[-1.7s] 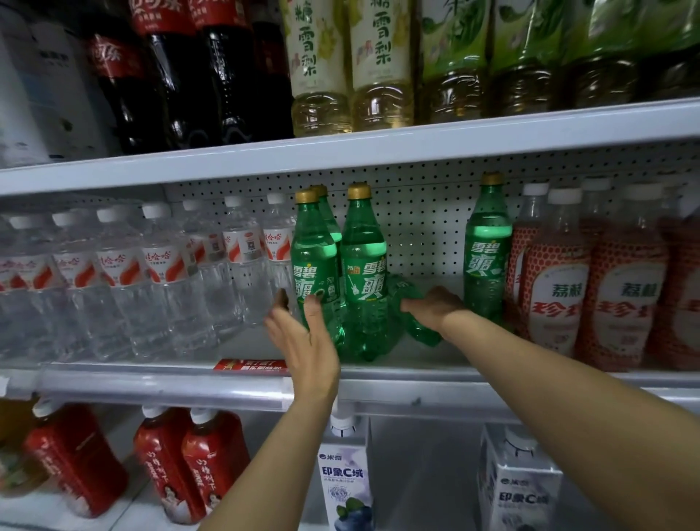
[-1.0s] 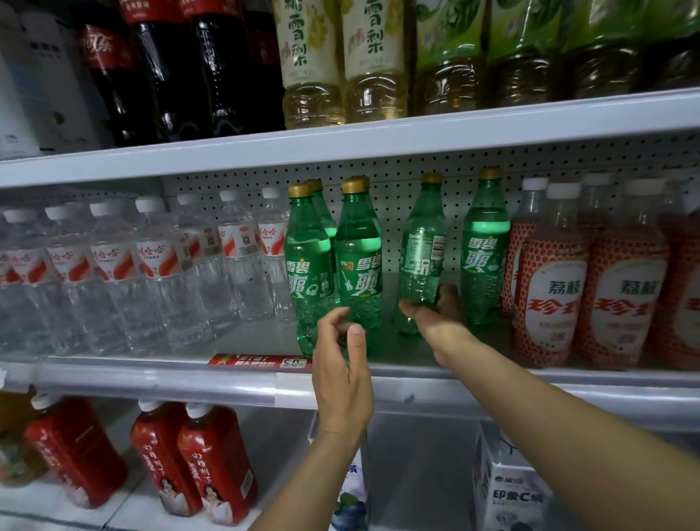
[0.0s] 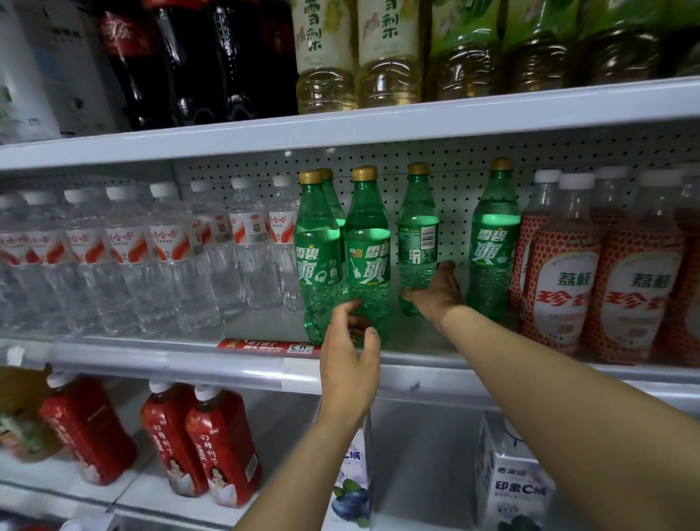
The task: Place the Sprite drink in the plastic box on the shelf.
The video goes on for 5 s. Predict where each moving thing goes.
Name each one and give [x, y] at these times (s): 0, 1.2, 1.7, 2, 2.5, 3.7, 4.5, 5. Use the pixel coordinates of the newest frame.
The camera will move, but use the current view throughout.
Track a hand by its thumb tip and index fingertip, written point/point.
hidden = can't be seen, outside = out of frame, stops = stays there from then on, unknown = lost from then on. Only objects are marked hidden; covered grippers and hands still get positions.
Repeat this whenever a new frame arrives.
green Sprite bottle: hidden outside outside outside outside outside outside [297, 458]
left hand: [371, 327]/[365, 302] [286, 415]/[299, 420] outside outside outside outside outside/[215, 517] [278, 456]/[264, 423]
right hand: [403, 290]/[443, 264] [321, 443]/[316, 442] outside outside outside outside outside/[245, 476] [278, 470]/[292, 418]

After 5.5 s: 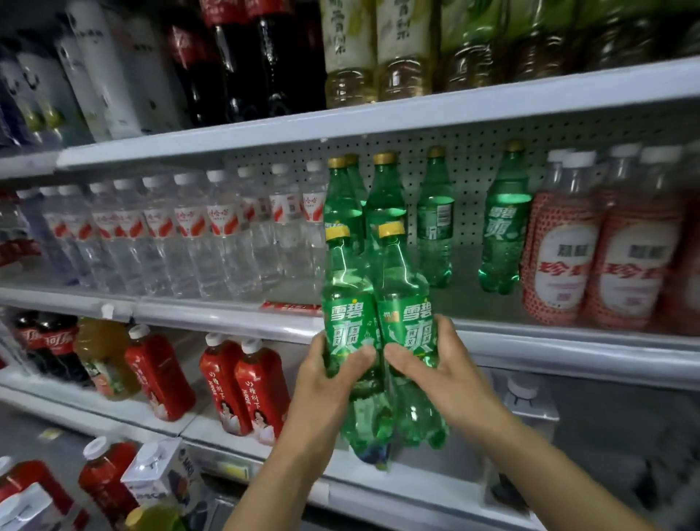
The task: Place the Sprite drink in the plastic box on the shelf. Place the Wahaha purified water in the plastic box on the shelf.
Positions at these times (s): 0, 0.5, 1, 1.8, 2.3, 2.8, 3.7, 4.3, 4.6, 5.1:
green Sprite bottle: [354, 337] [437, 265] [443, 224] [443, 231] stops
green Sprite bottle: [409, 333] [493, 271] [499, 224] [494, 233] [492, 230] [491, 232] [495, 246] stops
left hand: [379, 339]/[352, 315] [469, 283]/[409, 248] [471, 242]/[406, 217] [464, 259]/[417, 241] [455, 294]/[416, 275] [450, 290]/[410, 270] [426, 318]/[412, 293] [442, 205]/[440, 196] [588, 22]/[564, 72] unknown
right hand: [388, 340]/[417, 301] [465, 281]/[510, 246] [472, 236]/[533, 203] [465, 256]/[499, 251] [467, 292]/[498, 288] [469, 290]/[493, 296] [489, 308]/[502, 314] [598, 239]/[587, 238] outside unknown

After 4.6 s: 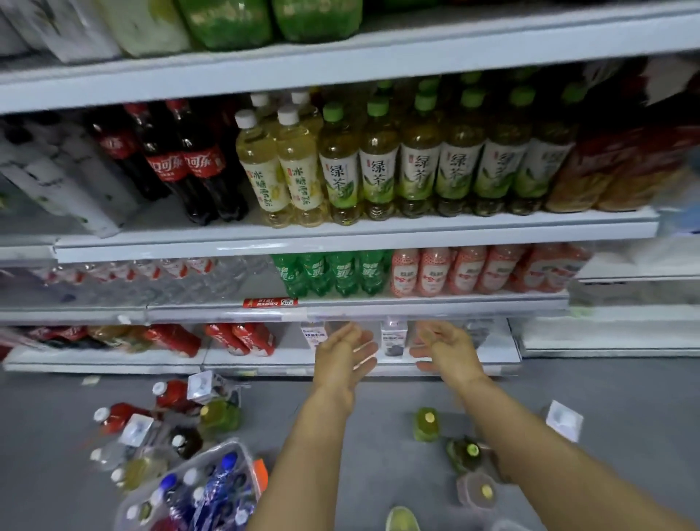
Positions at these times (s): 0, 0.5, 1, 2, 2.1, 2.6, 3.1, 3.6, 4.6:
left hand: [361, 331]/[360, 327] [409, 484]/[409, 470] outside outside outside outside outside outside outside
right hand: [427, 339]/[417, 332] [527, 492]/[517, 484] outside outside outside outside outside outside outside

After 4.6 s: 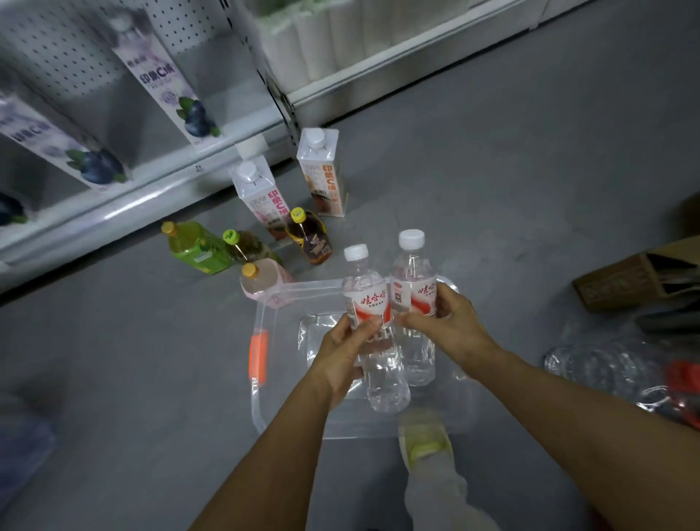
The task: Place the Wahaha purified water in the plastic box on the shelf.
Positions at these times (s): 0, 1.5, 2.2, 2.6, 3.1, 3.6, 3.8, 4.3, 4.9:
Wahaha water bottle: [375, 328] hidden hidden hidden hidden hidden hidden hidden outside
Wahaha water bottle: [415, 308] hidden hidden hidden hidden hidden hidden hidden outside

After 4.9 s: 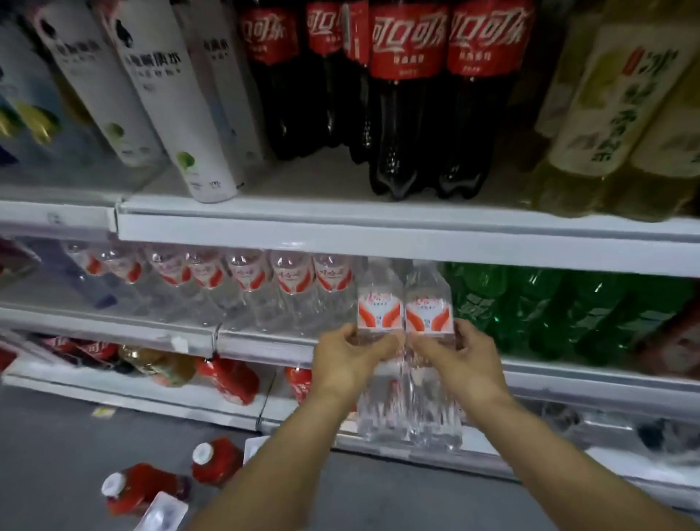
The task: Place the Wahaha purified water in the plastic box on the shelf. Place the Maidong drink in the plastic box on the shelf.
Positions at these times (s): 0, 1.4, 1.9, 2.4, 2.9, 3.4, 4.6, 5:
Wahaha water bottle: [382, 350] [380, 292] [379, 286] [380, 290] [378, 293] [378, 293] hidden hidden
Wahaha water bottle: [432, 353] [422, 289] [425, 286] [423, 292] [420, 295] [420, 295] hidden hidden
left hand: [403, 339]/[385, 336] [398, 318]/[373, 306] [392, 319]/[371, 311] [389, 330]/[374, 326] [372, 388]/[353, 377] [269, 511]/[273, 504] outside outside
right hand: [403, 336]/[431, 324] [400, 305]/[423, 294] [407, 331]/[419, 321] [406, 337]/[424, 330] [389, 390]/[406, 372] [301, 488]/[292, 498] outside outside

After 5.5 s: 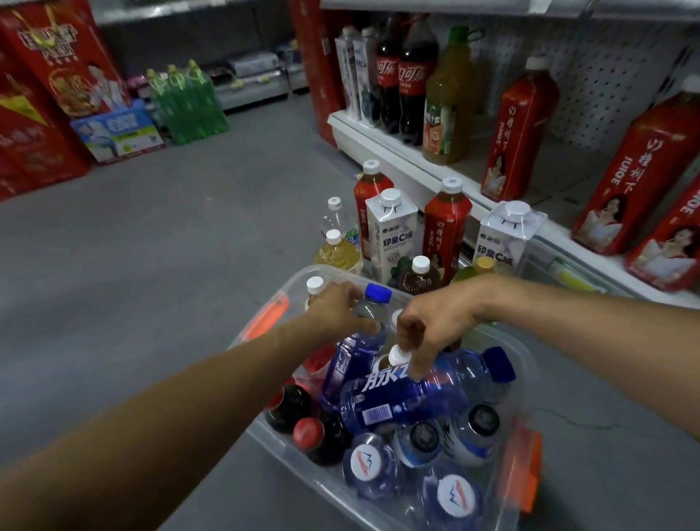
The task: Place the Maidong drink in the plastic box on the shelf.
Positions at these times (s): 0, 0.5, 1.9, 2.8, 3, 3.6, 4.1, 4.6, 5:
blue Maidong bottle: [353, 350] [361, 329] [361, 296] [361, 303] [368, 295] [384, 229] [367, 196] [361, 247] [361, 187]
blue Maidong bottle: [424, 390] [412, 394] [413, 319] [412, 318] [425, 295] [448, 224] [425, 182] [420, 212] [439, 120]
left hand: [378, 329]/[365, 303] [389, 355]/[348, 312] [369, 266]/[368, 282] [368, 265]/[367, 288] [369, 255]/[373, 280] [373, 184]/[404, 218] [344, 149]/[383, 176] [339, 188]/[371, 214] [325, 74]/[372, 113]
right hand: [408, 378]/[403, 352] [447, 427]/[390, 353] [430, 313]/[376, 298] [393, 302]/[410, 301] [402, 283]/[415, 281] [442, 194]/[424, 213] [435, 145]/[408, 170] [425, 175]/[411, 181] [454, 51]/[428, 81]

